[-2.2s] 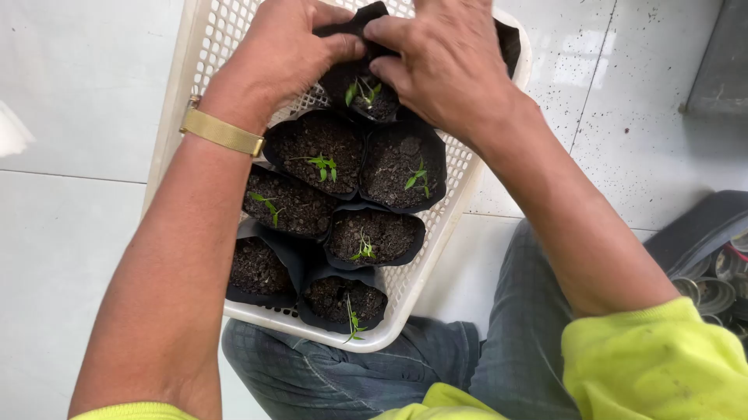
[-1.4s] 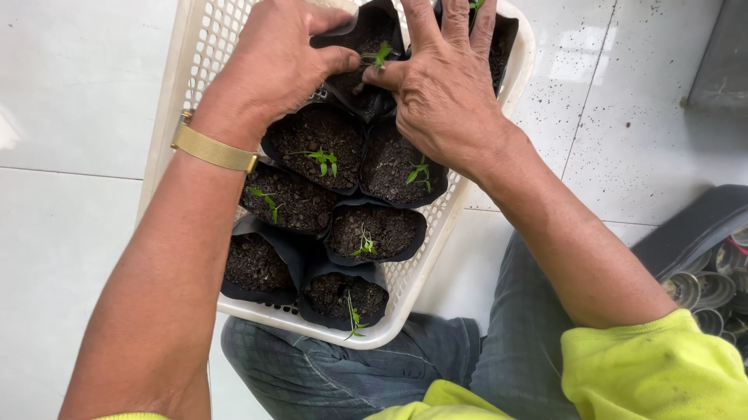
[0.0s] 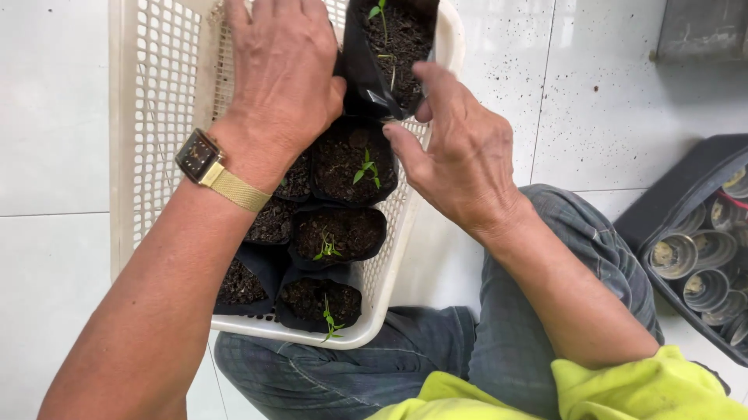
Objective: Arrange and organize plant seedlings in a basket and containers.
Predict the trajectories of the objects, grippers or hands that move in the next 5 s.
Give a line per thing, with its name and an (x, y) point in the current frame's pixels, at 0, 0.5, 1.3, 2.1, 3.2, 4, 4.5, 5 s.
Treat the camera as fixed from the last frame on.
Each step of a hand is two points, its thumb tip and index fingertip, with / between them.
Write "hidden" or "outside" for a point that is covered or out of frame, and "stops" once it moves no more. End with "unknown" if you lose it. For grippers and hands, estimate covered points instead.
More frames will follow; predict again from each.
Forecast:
white plastic basket: (275, 146) (275, 146) (275, 146) (275, 146) (307, 183) (318, 165) (311, 157) (320, 158)
black seedling bag: (267, 65) (271, 61) (301, 87) stops
black seedling bag: (392, 52) (383, 59) (395, 63) (385, 70) (408, 73) stops
black seedling bag: (269, 222) (269, 222) (269, 222) (269, 222) (269, 222) (273, 220) (278, 243) (279, 229)
left hand: (337, 80)/(309, 22) (311, 94)/(299, 26) (352, 60)/(358, 20) (375, 91)/(349, 41) (234, 88)/(249, 114) (246, 124)/(269, 136) (255, 128)/(285, 111) (249, 198)/(264, 167)
right hand: (394, 124)/(417, 72) (416, 136)/(413, 134) (406, 145)/(385, 85) (429, 120)/(422, 29) (475, 65)/(456, 72) (498, 34)/(484, 64) (510, 19)/(506, 70) (512, 21)/(501, 63)

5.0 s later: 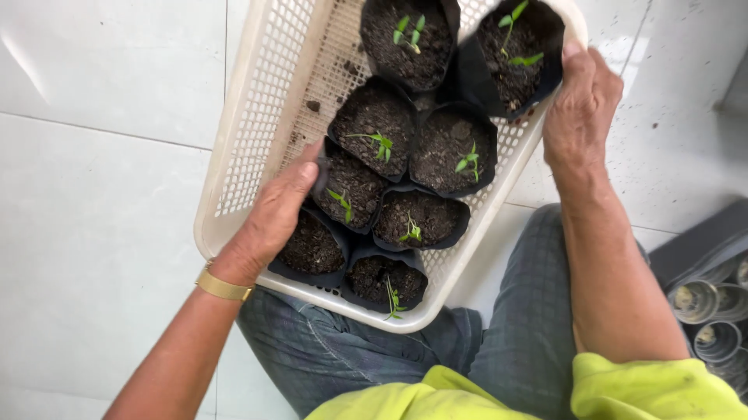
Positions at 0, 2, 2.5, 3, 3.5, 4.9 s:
white plastic basket: (380, 140) (344, 105) stops
black seedling bag: (348, 190) (400, 131) stops
black seedling bag: hidden hidden (246, 12) (267, 27) (251, 33) (215, 155)
left hand: (312, 163)/(322, 141) (223, 38)/(250, 99) (301, 91)/(303, 150) (279, 78)/(294, 129) (314, 129)/(322, 158) (453, 209)/(436, 150)

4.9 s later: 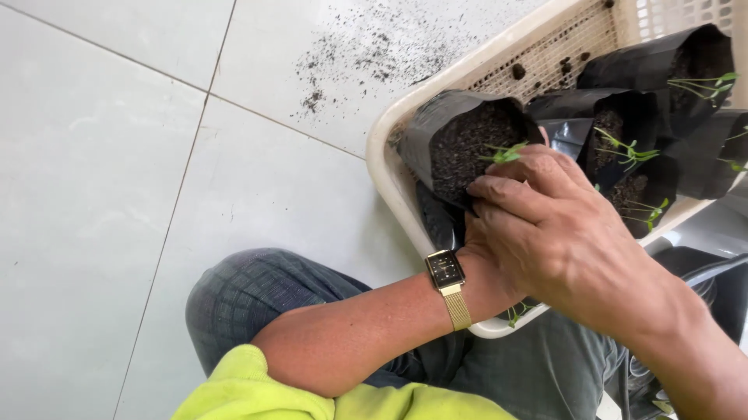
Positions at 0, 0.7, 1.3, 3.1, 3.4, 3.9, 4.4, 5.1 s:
black seedling bag: (467, 146) (484, 161) (498, 160) hidden (527, 116) stops
black seedling bag: hidden hidden hidden outside outside outside (712, 30) (632, 64)
left hand: (573, 259)/(561, 197) (610, 246)/(536, 159) (612, 246)/(536, 175) (603, 82)/(511, 124) (567, 76)/(462, 155) (616, 121)/(521, 138) (612, 159)/(591, 62) (624, 226)/(587, 125)
right hand: (490, 234)/(481, 206) (479, 116)/(465, 103) (515, 114)/(499, 105) outside (700, 29)/(678, 2) outside outside (574, 56)/(538, 54)

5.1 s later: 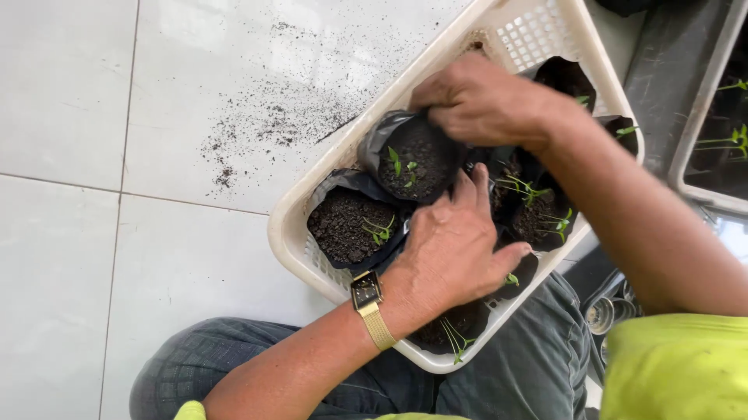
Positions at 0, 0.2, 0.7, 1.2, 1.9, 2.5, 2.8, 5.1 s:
white plastic basket: (462, 181) (462, 181) (462, 181) (462, 181) (462, 181) (420, 179) (418, 174) (410, 172)
black seedling bag: (563, 84) (563, 84) (563, 84) (563, 84) (563, 84) (563, 84) (563, 84) (471, 119)
black seedling bag: (411, 157) (355, 160) stops
black seedling bag: hidden outside outside outside (443, 98) (429, 106) (428, 111) (391, 106)
left hand: (522, 250)/(467, 166) (513, 268)/(465, 187) (481, 182)/(451, 132) (499, 199)/(453, 129) (499, 212)/(445, 145) (355, 86)/(346, 93) (360, 87)/(354, 117) (521, 101)/(465, 107)
right hand: (435, 112)/(409, 113) (496, 65)/(483, 60) outside outside (499, 51)/(455, 43) (441, 39)/(428, 47) (422, 52)/(417, 61) unknown

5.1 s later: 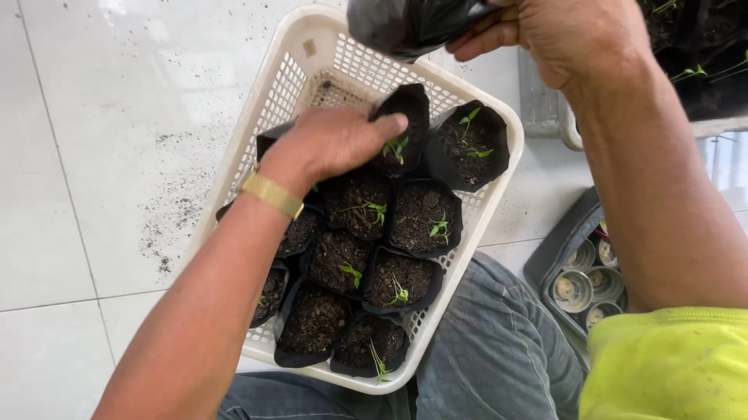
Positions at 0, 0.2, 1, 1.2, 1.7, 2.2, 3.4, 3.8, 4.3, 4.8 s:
white plastic basket: (351, 204) (351, 204) (351, 204) (351, 204) (351, 204) (351, 204) (351, 204) (388, 192) (438, 44) (414, 74)
black seedling bag: hidden (367, 36) (348, 62) (348, 68) (361, 90) (356, 69) (360, 60) (360, 60) hidden hidden
left hand: (407, 112)/(371, 129) (411, 136)/(388, 97) (317, 106)/(321, 112) (287, 95)/(295, 61) (311, 83)/(311, 80) (327, 44)/(314, 80) (207, 296)/(151, 282) (295, 313)/(273, 283) (415, 169)/(365, 172) outside

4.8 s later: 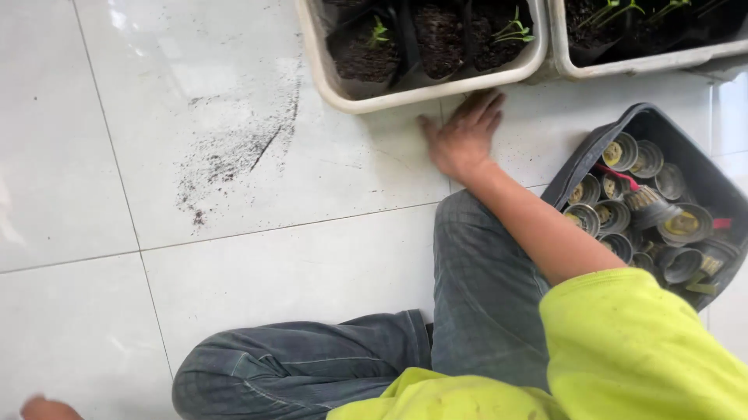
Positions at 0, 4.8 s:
right hand: (422, 118)/(486, 93) outside

